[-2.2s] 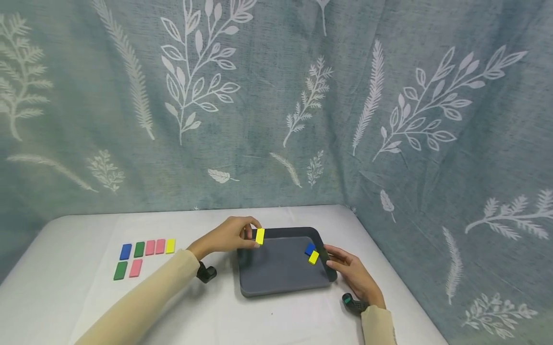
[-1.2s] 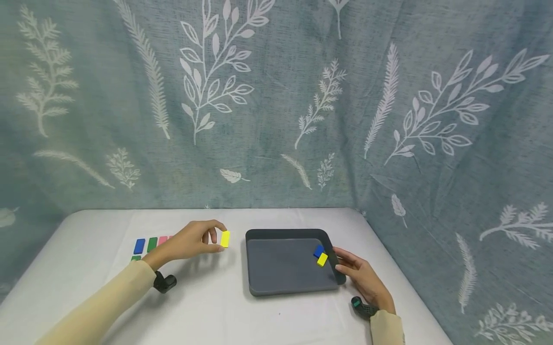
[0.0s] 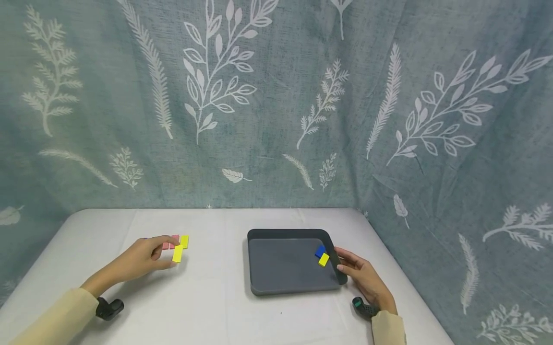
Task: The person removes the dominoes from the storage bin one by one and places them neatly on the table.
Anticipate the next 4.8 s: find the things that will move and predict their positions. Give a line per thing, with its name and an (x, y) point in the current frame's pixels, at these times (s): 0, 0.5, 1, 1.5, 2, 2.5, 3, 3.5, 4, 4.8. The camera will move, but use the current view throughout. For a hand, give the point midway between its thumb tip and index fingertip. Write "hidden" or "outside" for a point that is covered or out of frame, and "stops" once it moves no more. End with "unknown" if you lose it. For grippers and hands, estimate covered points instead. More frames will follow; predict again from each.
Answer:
yellow domino: (178, 254) (165, 261) stops
left hand: (188, 251) (177, 258) (174, 260) (174, 260) (175, 257) (193, 241) (230, 233) (266, 233) (293, 233) (313, 242)

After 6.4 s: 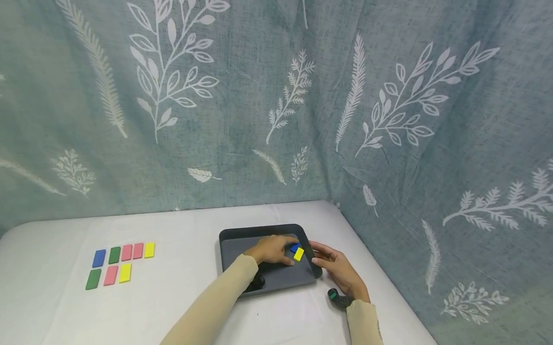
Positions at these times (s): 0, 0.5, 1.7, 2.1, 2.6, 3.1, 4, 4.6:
blue domino: (295, 247) (295, 247) (288, 251) (280, 246) (273, 241) (264, 237) (235, 238) (210, 243)
left hand: (302, 249) (303, 248) (294, 248) (287, 243) (279, 239) (271, 236) (242, 237) (218, 242)

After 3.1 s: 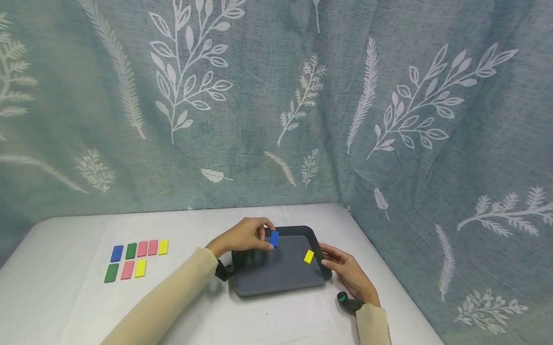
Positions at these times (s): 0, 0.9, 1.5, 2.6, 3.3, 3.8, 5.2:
blue domino: (274, 238) (246, 238) (221, 242) (177, 263) (158, 264) (151, 266) (151, 267)
left hand: (281, 237) (253, 236) (229, 241) (188, 260) (169, 261) (162, 262) (166, 258)

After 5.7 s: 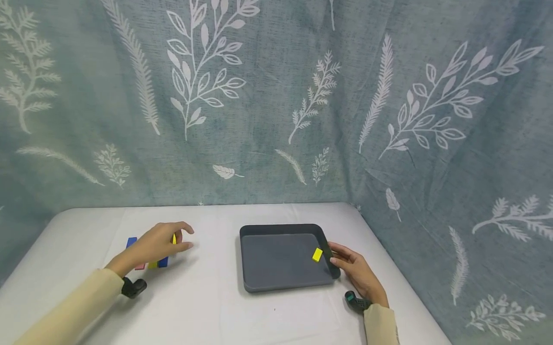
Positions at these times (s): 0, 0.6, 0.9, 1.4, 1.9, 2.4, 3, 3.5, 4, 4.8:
left hand: (202, 238) (236, 234) (254, 234) (282, 234) (300, 233) (316, 242) (321, 251) stops

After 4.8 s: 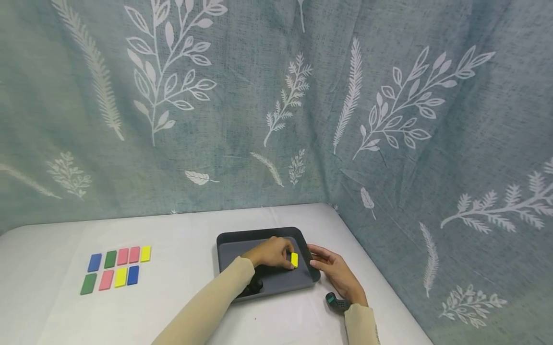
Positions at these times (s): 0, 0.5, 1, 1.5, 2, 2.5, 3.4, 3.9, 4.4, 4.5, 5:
yellow domino: (295, 260) (289, 251) (279, 246) (265, 245) (248, 246) (231, 251) (193, 261) (170, 271) (154, 273) (152, 273) (145, 271)
left hand: (300, 257) (294, 248) (285, 244) (271, 243) (255, 244) (237, 249) (200, 260) (180, 266) (164, 268) (162, 269) (156, 270)

